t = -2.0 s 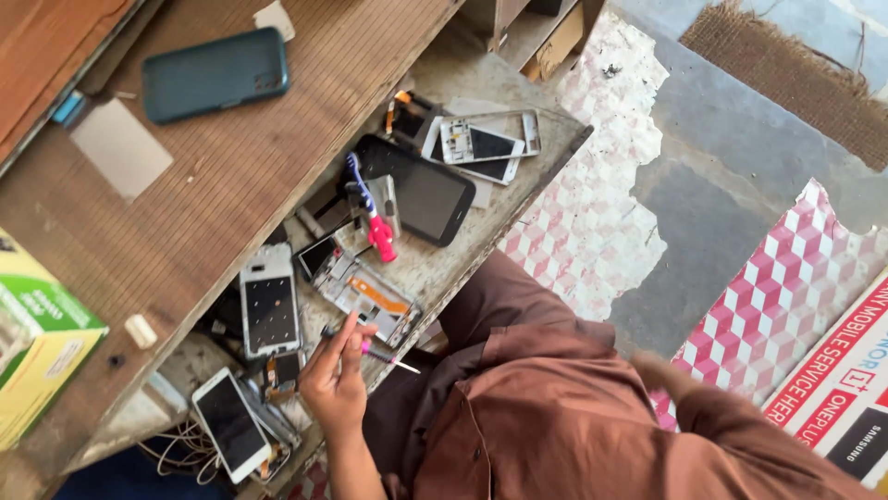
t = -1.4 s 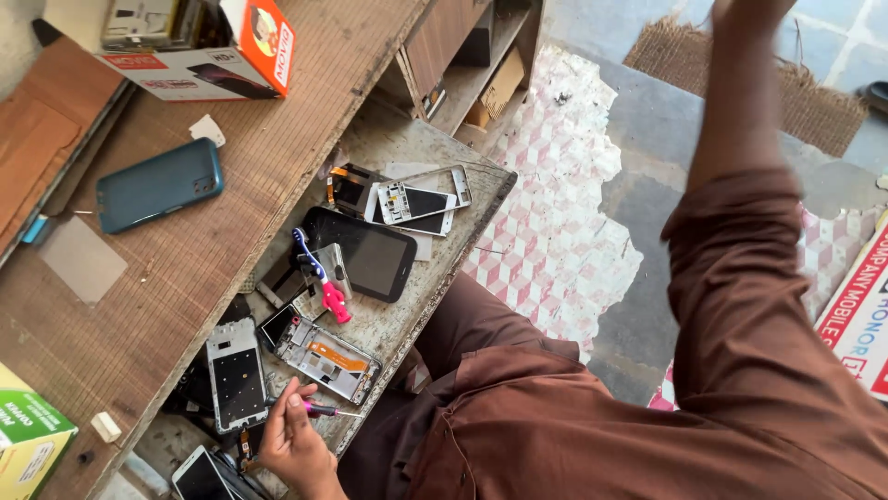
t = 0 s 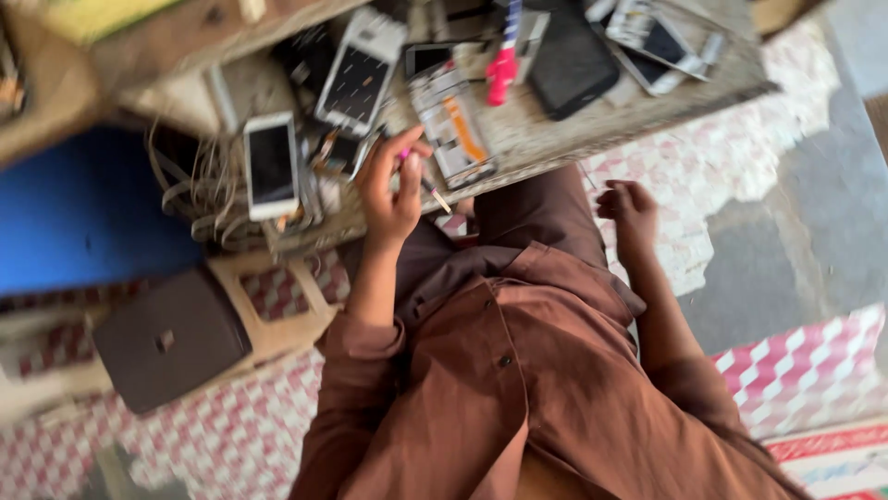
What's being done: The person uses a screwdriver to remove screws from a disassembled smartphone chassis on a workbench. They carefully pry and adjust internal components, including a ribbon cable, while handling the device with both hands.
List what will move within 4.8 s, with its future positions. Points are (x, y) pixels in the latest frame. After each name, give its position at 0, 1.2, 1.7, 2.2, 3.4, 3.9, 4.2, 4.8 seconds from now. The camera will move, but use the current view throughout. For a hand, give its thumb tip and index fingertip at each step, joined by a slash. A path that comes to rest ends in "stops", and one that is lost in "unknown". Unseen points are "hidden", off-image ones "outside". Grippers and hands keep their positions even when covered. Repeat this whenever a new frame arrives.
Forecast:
pink and black screwdriver: (411, 165) (557, 96) (507, 100) (507, 97) (492, 97) stops
left hand: (415, 158)/(417, 131) (445, 115)/(405, 69) (468, 112)/(420, 48) (465, 117)/(434, 62) (465, 124)/(437, 81) stops
right hand: (618, 185)/(606, 184) (515, 111)/(511, 103) (485, 95)/(475, 73) (479, 91)/(472, 79) (466, 86)/(462, 78) stops

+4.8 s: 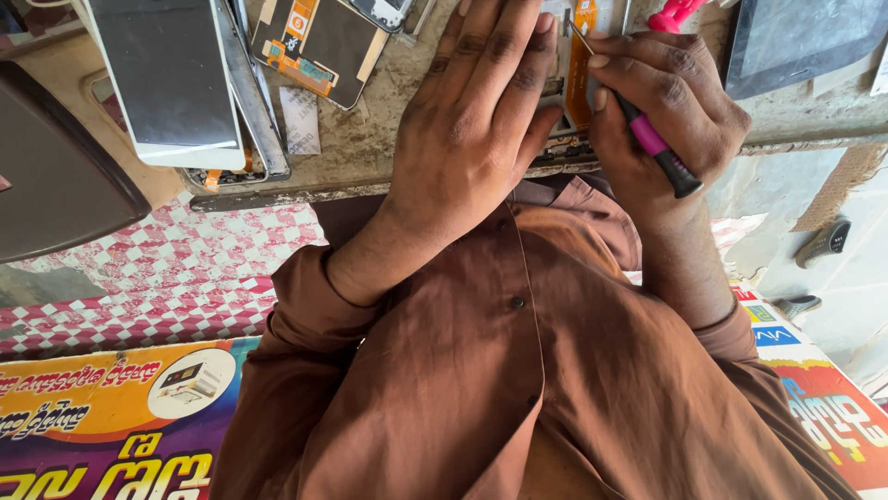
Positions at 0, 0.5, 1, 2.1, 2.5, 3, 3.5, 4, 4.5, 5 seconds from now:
pink and black screwdriver: (642, 128) (647, 128) (653, 118) (655, 115) (662, 115) (663, 118) stops
left hand: (546, 106)/(545, 20) (545, 104)/(545, 11) (549, 108)/(544, 31) (542, 103)/(540, 34) (534, 117)/(538, 35) (534, 117)/(539, 34) (533, 121)/(535, 35) (530, 119)/(534, 41) (534, 112)/(534, 42) (536, 106)/(538, 39)
right hand: (604, 77)/(605, 63) (601, 78)/(608, 63) (604, 55)/(610, 51) (600, 58)/(607, 46) (616, 58)/(613, 42) (617, 59)/(613, 45) (613, 62)/(615, 58) (613, 60)/(615, 71) (608, 64)/(613, 69) (608, 70)/(612, 68)

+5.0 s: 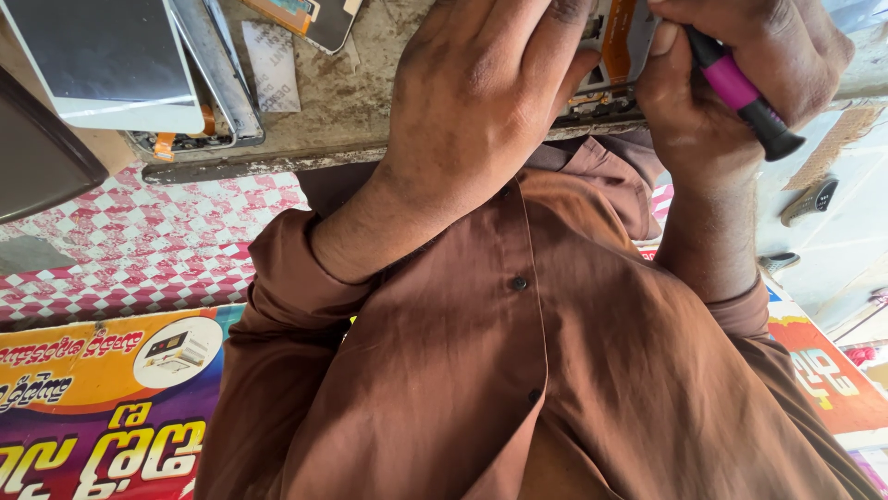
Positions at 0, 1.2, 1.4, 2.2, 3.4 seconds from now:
left hand: (564, 63)/outside (569, 53)/outside (570, 56)/outside (567, 63)/outside (582, 55)/outside
right hand: (660, 15)/(666, 13) (670, 17)/(672, 16) (662, 21)/(677, 14) (670, 19)/(685, 23) (687, 24)/(704, 29)

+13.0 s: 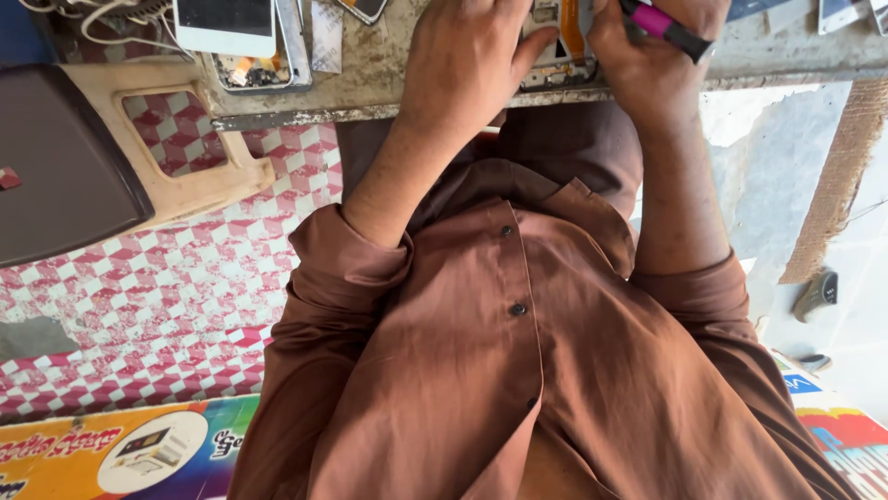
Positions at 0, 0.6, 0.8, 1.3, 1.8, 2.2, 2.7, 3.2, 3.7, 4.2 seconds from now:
pink and black screwdriver: (648, 18) outside outside outside outside outside (658, 2) (668, 10) (665, 11) (668, 18)
left hand: (554, 25)/outside (539, 28)/outside (529, 23)/outside outside outside (569, 5)/outside (572, 17)/outside (572, 20)/outside stops
right hand: (609, 4)/(615, 8) outside outside outside outside outside outside outside outside (632, 3)/outside

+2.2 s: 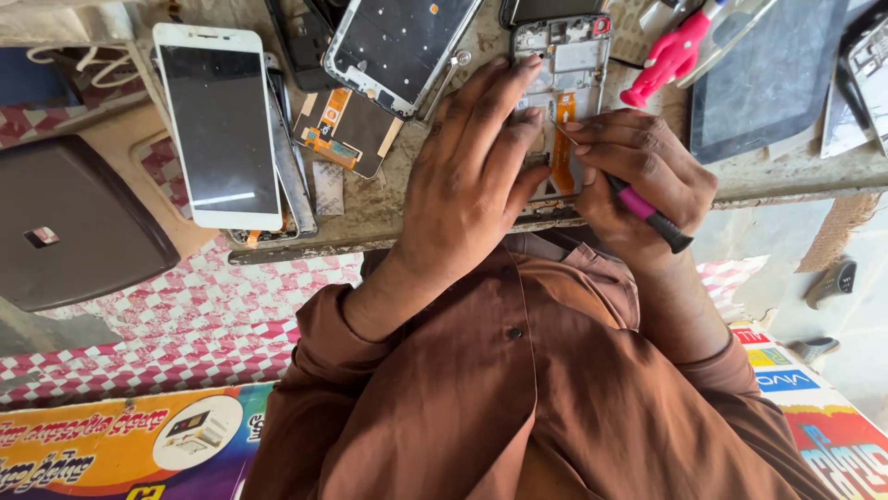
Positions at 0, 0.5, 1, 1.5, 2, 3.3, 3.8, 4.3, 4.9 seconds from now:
pink and black screwdriver: (630, 199) (631, 206) (640, 221) (638, 216) (641, 225) (641, 216) (633, 216) (643, 213) (653, 215)
left hand: (545, 172)/(530, 125) (549, 183)/(537, 120) (548, 185)/(538, 132) (542, 178)/(535, 134) (542, 184)/(534, 146) (545, 186)/(536, 132) (544, 187)/(535, 131) (546, 187)/(535, 136) (546, 183)/(536, 126)
right hand: (584, 151)/(584, 148) (587, 159)/(586, 154) (592, 178)/(594, 173) (593, 185)/(592, 177) (603, 204)/(598, 199) (598, 180)/(598, 173) (593, 179)/(592, 172) (598, 182)/(601, 172) (605, 183)/(612, 158)

